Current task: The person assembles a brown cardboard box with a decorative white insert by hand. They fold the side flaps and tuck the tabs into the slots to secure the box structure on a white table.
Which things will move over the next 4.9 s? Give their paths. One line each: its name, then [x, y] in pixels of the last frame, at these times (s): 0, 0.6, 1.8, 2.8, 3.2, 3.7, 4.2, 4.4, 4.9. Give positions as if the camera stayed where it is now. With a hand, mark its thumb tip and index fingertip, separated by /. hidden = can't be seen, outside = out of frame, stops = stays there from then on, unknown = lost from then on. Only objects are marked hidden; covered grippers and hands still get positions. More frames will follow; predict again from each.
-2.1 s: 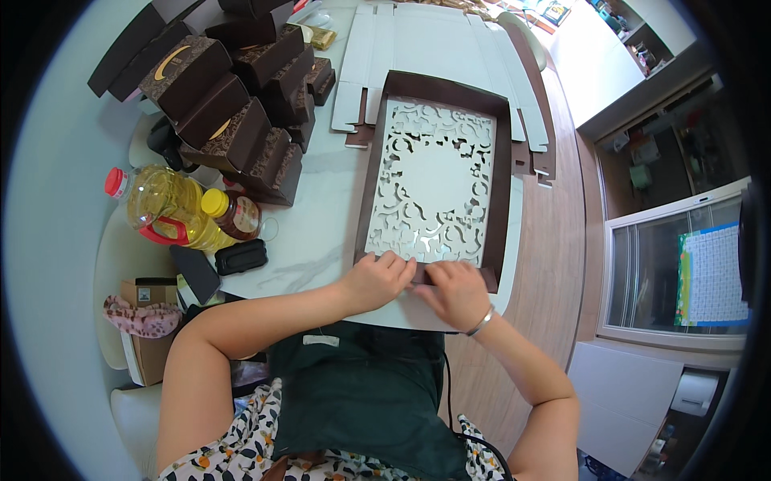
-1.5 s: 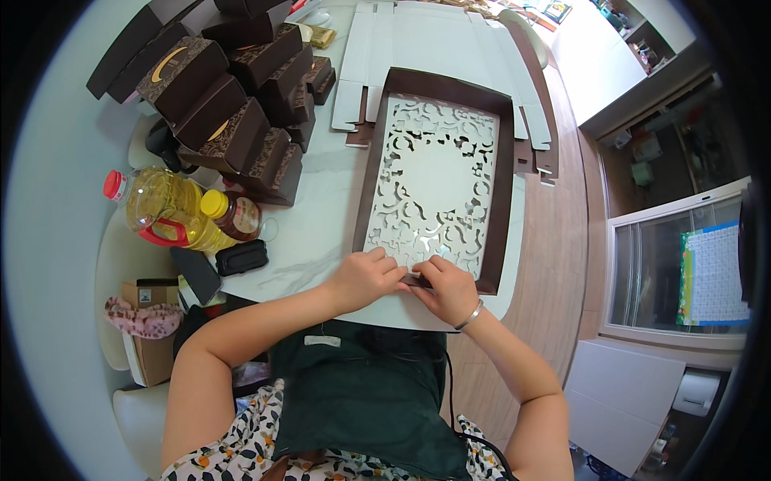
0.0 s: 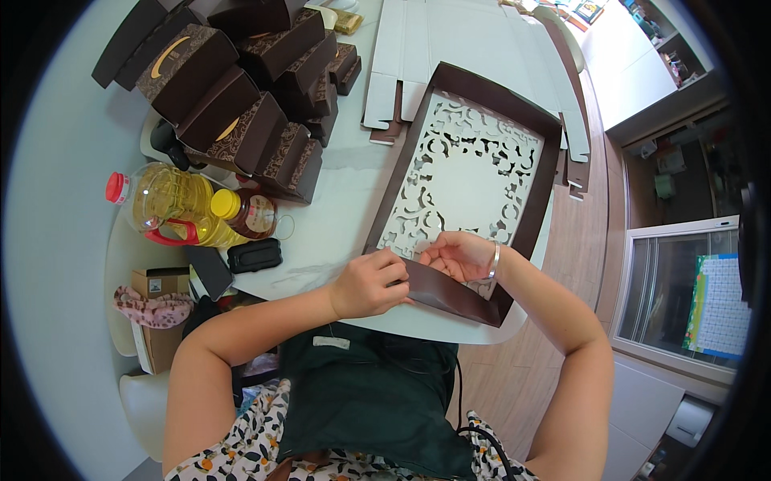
left hand: [405, 301]/[401, 289] [405, 294]/[400, 293] [402, 297]/[416, 289] [406, 285]/[405, 282] [414, 288]/[429, 278] [409, 285]/[425, 280] [409, 285]/[418, 281] [411, 287]/[412, 284] [424, 297]/[419, 290]
right hand: [430, 249]/[421, 267] [428, 290]/[410, 287] [430, 281]/[424, 277] [451, 306]/[460, 291] [446, 306]/[460, 286] [437, 301]/[442, 294] [440, 291]/[445, 286] [441, 310]/[452, 299] [453, 308]/[454, 304]

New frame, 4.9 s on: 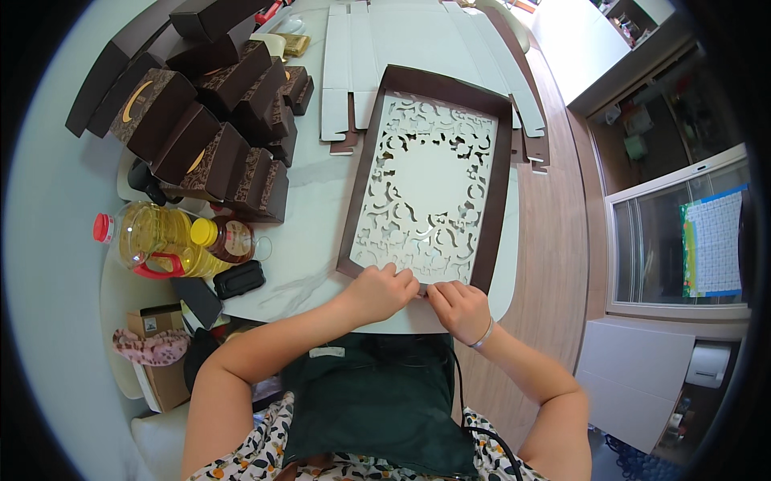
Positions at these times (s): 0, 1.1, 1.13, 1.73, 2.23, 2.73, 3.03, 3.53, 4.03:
brown cardboard box with white cutout panel: [430, 182] [431, 182] [432, 181] [427, 186] [433, 195] [433, 194] [432, 197] stops
left hand: [407, 293]/[400, 287] [363, 282]/[361, 279] [362, 282]/[360, 279] [371, 295]/[370, 295] [392, 290]/[390, 291] [389, 295]/[385, 295] [396, 305]/[390, 304] stops
right hand: [436, 298]/[436, 294] [468, 290]/[470, 291] [469, 289]/[471, 289] [493, 286]/[485, 282] [417, 322]/[415, 314] [415, 318]/[414, 315] [426, 326]/[426, 324] [423, 335]/[417, 326] [428, 332]/[421, 330]

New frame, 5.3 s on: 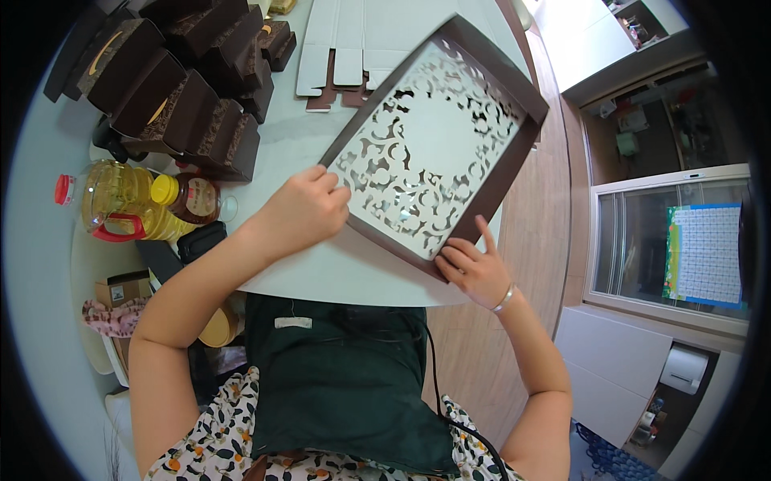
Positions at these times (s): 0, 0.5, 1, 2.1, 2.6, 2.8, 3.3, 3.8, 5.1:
brown cardboard box with white cutout panel: [430, 147] [431, 151] [430, 152] [424, 155] [427, 153] [423, 152] [414, 155] [413, 159] [446, 151]
left hand: [326, 214]/[324, 213] [395, 269]/[392, 270] [396, 273]/[396, 274] [421, 286]/[418, 285] [417, 286]/[412, 285] [421, 287]/[416, 285] [402, 290]/[400, 288] [382, 290]/[390, 284] [336, 133]/[332, 137]
right hand: [453, 266]/[449, 261] [436, 269]/[428, 262] [424, 270]/[425, 264] [443, 265]/[438, 258] [439, 261]/[434, 248] [439, 253]/[436, 239] [449, 249]/[441, 243] [435, 251]/[422, 243] [527, 218]/[527, 215]

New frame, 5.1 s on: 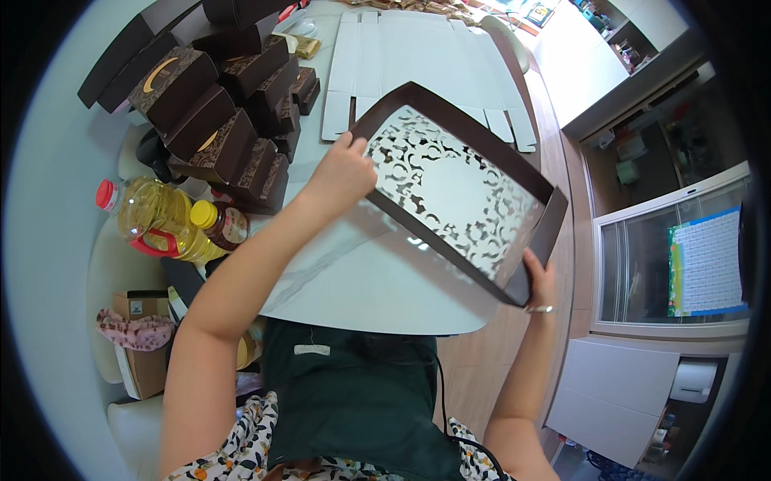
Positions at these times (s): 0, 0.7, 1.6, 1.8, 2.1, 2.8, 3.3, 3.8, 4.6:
brown cardboard box with white cutout panel: [453, 192] [429, 167] [417, 173] [417, 170] [421, 167] [419, 168] [417, 164] [418, 169] [420, 174]
left hand: [356, 176]/[353, 179] [399, 281]/[423, 243] [370, 275]/[387, 250] [369, 270]/[387, 246] [393, 274]/[410, 240] [394, 270]/[400, 241] [392, 272]/[389, 259] [370, 263]/[372, 249] [365, 280]/[370, 266]
right hand: [527, 250]/[528, 248] [426, 256]/[416, 255] [442, 278]/[451, 262] [436, 248]/[441, 258] [436, 243]/[441, 252] [409, 251]/[403, 250] [403, 254]/[406, 250] [436, 282]/[430, 275] [374, 276]/[371, 268]

